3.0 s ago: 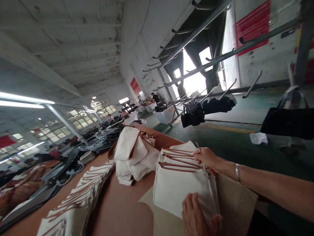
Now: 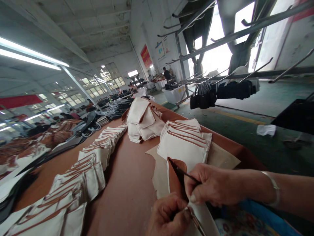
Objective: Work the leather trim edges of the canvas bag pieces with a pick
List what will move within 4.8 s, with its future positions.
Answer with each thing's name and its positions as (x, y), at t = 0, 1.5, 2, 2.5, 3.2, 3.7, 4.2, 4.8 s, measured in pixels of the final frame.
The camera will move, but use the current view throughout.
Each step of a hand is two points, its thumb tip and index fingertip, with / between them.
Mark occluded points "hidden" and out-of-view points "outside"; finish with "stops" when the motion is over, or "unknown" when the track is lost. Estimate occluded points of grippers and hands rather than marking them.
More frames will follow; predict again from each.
thin dark metal pick: (189, 176) (210, 187) (209, 200) (198, 191) (201, 192) (182, 159) (170, 195) (169, 199)
cream canvas bag piece with brown trim: (189, 203) (186, 203) (186, 199) (189, 203) (192, 209) (206, 200) (199, 216) (182, 224)
right hand: (197, 204)/(195, 207) (204, 206)/(199, 204) (209, 213)/(209, 215) (207, 217)/(207, 218) (206, 220)/(212, 216) (179, 172)/(189, 175) (189, 226)/(187, 217) (189, 210)/(181, 208)

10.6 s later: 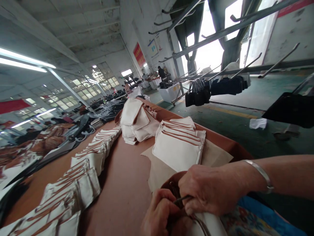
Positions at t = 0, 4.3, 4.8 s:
thin dark metal pick: (182, 199) (192, 139) (182, 170)
cream canvas bag piece with brown trim: (191, 213) (133, 116) (133, 116)
cream canvas bag piece with brown trim: (177, 152) hidden (179, 193)
right hand: (189, 212)/(195, 210) (190, 145)/(187, 142) (178, 194)/(178, 185)

